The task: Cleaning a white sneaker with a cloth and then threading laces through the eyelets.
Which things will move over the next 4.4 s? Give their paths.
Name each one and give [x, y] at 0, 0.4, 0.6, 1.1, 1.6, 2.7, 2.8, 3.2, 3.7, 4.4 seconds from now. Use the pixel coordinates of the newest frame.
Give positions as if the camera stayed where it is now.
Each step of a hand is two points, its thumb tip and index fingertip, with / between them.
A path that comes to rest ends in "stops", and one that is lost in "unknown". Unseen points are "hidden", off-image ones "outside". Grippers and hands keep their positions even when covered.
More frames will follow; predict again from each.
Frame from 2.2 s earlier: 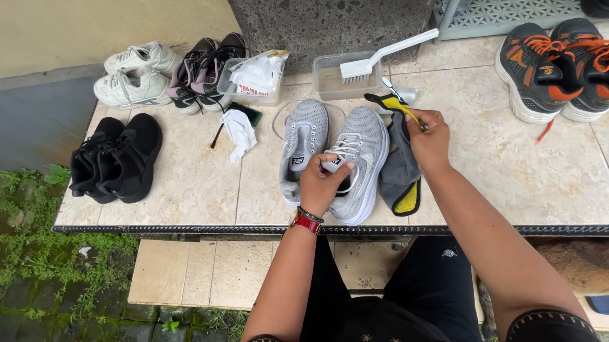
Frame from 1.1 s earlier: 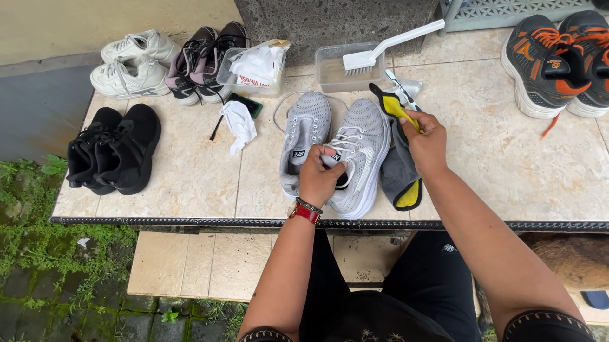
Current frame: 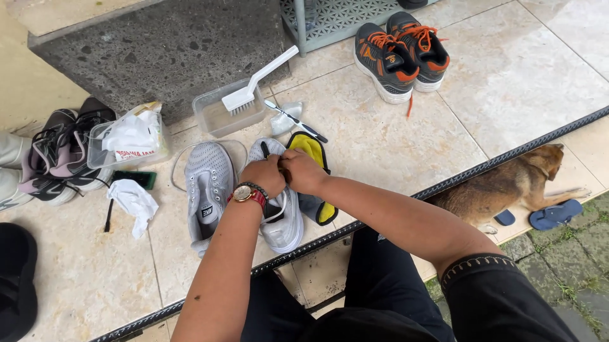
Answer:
light grey sneaker with white laces: [278, 201] [277, 200] [276, 198] [278, 198] [271, 191] [265, 197] [264, 199] [268, 208] [263, 213] [273, 207]
grey and yellow cloth: [313, 181] [314, 182] [312, 180] [311, 177] [301, 174] [294, 167] stops
left hand: [280, 174]/[275, 159] [274, 174]/[270, 162] [274, 174]/[271, 164] [277, 173]/[270, 147] [270, 209]/[258, 185] [259, 231]/[258, 209] [258, 233]/[256, 214] [258, 250]/[259, 236] [251, 252]/[248, 245] [266, 245]/[258, 234]
right hand: [285, 172]/[281, 169] [279, 171]/[279, 168] [283, 168]/[281, 167] [283, 163]/[278, 160] [295, 148]/[295, 138] [294, 214]/[281, 185] [292, 219]/[281, 189] [276, 179]/[281, 164] [271, 197]/[278, 170] [286, 189]/[292, 170]

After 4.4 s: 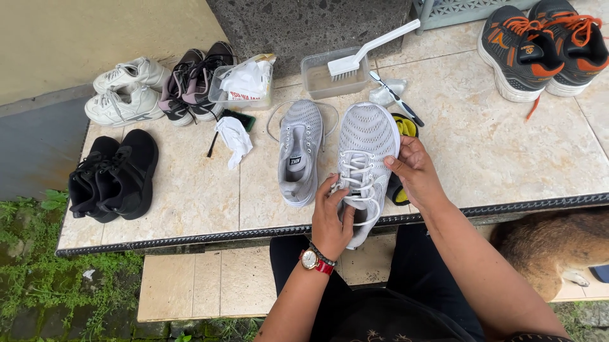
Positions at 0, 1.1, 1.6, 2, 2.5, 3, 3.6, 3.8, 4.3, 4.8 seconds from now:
light grey sneaker with white laces: [364, 171] [352, 180] stops
grey and yellow cloth: [404, 133] [397, 158] [405, 153] [398, 156] stops
left hand: [348, 203]/[346, 190] [329, 175]/[331, 174] [337, 179]/[341, 172] [334, 179]/[343, 175] [338, 176]/[346, 173] [338, 177]/[345, 174] [336, 178]/[344, 176] [336, 183]/[344, 179] [340, 184]/[345, 179] [341, 187]/[349, 179]
right hand: [382, 157]/[392, 141] [400, 159]/[406, 154] [416, 114]/[432, 104] [361, 144]/[374, 128] [367, 143]/[374, 132] [368, 140]/[374, 136] [369, 141]/[375, 136] [397, 128]/[398, 125] [362, 154]/[378, 139] [367, 145]/[379, 139]

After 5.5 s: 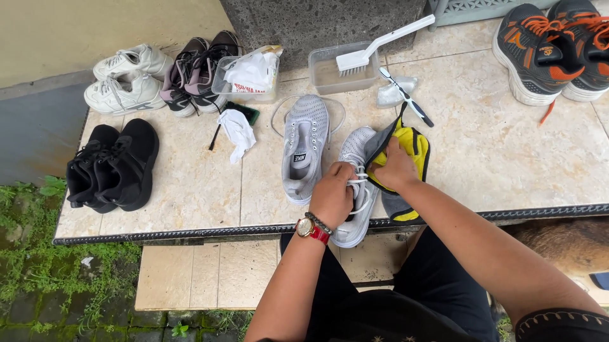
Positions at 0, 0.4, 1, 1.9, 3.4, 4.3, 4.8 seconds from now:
light grey sneaker with white laces: [357, 186] [357, 189] [363, 173] [362, 167] [374, 176] [382, 174] [365, 165]
grey and yellow cloth: [401, 164] [401, 174] [404, 174] [424, 164] [420, 142] [432, 138] [425, 174]
left hand: [349, 188]/[354, 183] [348, 189]/[352, 184] [337, 178]/[338, 175] [323, 177]/[320, 178] [415, 201]/[415, 196] [419, 201]/[419, 203] [341, 165]/[347, 164]
right hand: [371, 165]/[387, 150] [365, 177]/[384, 164] [372, 172]/[382, 153] [426, 141]/[422, 135] [395, 134]/[401, 135] [416, 124]/[417, 128] [422, 150]/[425, 154]

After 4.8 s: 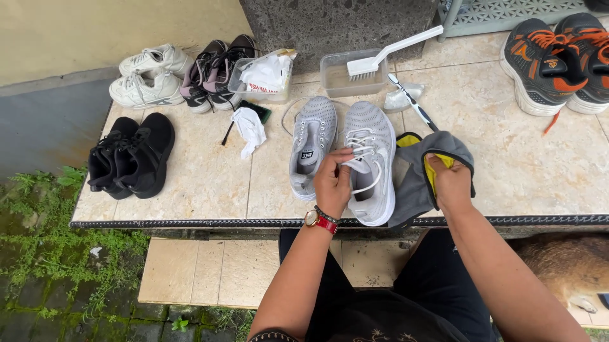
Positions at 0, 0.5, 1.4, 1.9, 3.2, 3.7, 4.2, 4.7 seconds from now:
grey and yellow cloth: [426, 171] [407, 174] [398, 170] [401, 173] [404, 185] stops
left hand: [346, 160]/[351, 160] [361, 163]/[364, 159] [367, 166]/[364, 150] [364, 187]/[358, 182] [355, 184]/[355, 165] [355, 164]/[340, 167] [387, 144]/[379, 153] [382, 145]/[384, 144]
right hand: [426, 152]/[429, 156] [389, 174]/[389, 172] [382, 159]/[387, 144] [397, 156]/[401, 139] [392, 179]/[399, 183] [421, 162]/[422, 158] [406, 156]/[403, 145] [384, 154]/[388, 136]

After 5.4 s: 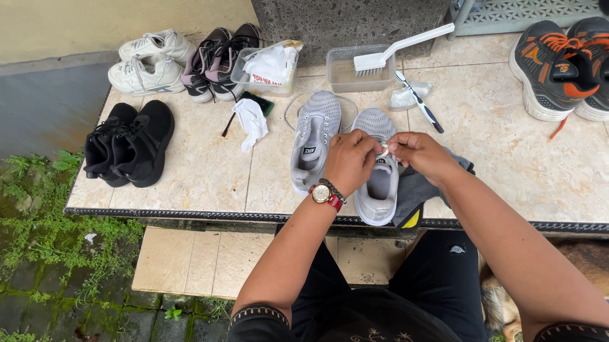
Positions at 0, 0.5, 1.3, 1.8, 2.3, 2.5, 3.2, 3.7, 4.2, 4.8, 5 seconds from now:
light grey sneaker with white laces: [376, 166] [376, 166] [389, 159] [406, 160] [485, 125] [475, 137] [449, 152] [435, 156] [407, 159] [400, 159] [397, 162]
grey and yellow cloth: [421, 188] [421, 188] [421, 188] [420, 169] [420, 158] [394, 151] [380, 139] [432, 133] [373, 160] [362, 166] [364, 166]
left hand: [372, 150]/[377, 149] [366, 146]/[363, 149] [369, 181]/[360, 161] [355, 181]/[355, 175] [383, 195]/[404, 180] [359, 170]/[360, 164] [376, 173]/[379, 169] [360, 131]/[373, 142] [383, 156]/[367, 151] [364, 159]/[354, 150] [356, 153]/[354, 152]
right hand: [391, 148]/[387, 152] [394, 144]/[396, 142] [412, 162]/[411, 144] [436, 171]/[431, 147] [523, 144]/[521, 117] [510, 161]/[506, 130] [481, 167]/[481, 147] [469, 170]/[470, 151] [430, 173]/[429, 155] [424, 174]/[424, 154] [422, 176]/[420, 159]

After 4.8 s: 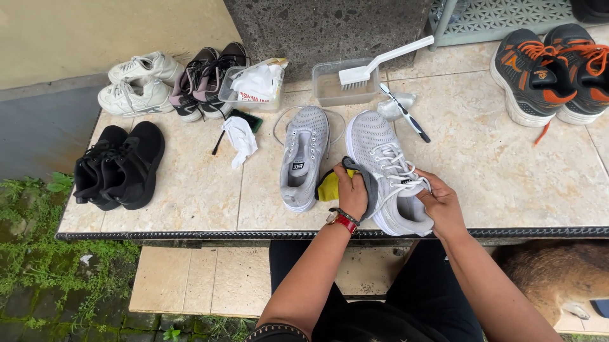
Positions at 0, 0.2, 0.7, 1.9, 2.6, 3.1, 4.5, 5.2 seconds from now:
light grey sneaker with white laces: [387, 173] [385, 176] [383, 176] [471, 127] [463, 124] stops
light grey sneaker without laces: [303, 159] [303, 159] [303, 159] [303, 159] [303, 159] [300, 163] [346, 185] [344, 178]
grey and yellow cloth: [346, 185] [348, 184] [345, 184] [361, 187] [360, 189] [351, 191] [389, 162] [383, 172]
left hand: [354, 172]/[344, 163] [346, 167]/[344, 166] [356, 168]/[343, 166] [370, 187]/[362, 170] [361, 185]/[353, 158] [283, 170]/[284, 162] [352, 187]/[329, 165] [354, 182]/[329, 163]
right hand: [413, 186]/[411, 166] [410, 189]/[408, 171] [409, 190]/[407, 173] [497, 128]/[498, 107] [508, 125]/[516, 99] [359, 188]/[374, 173] [418, 119]/[393, 121] [383, 149]/[378, 150]

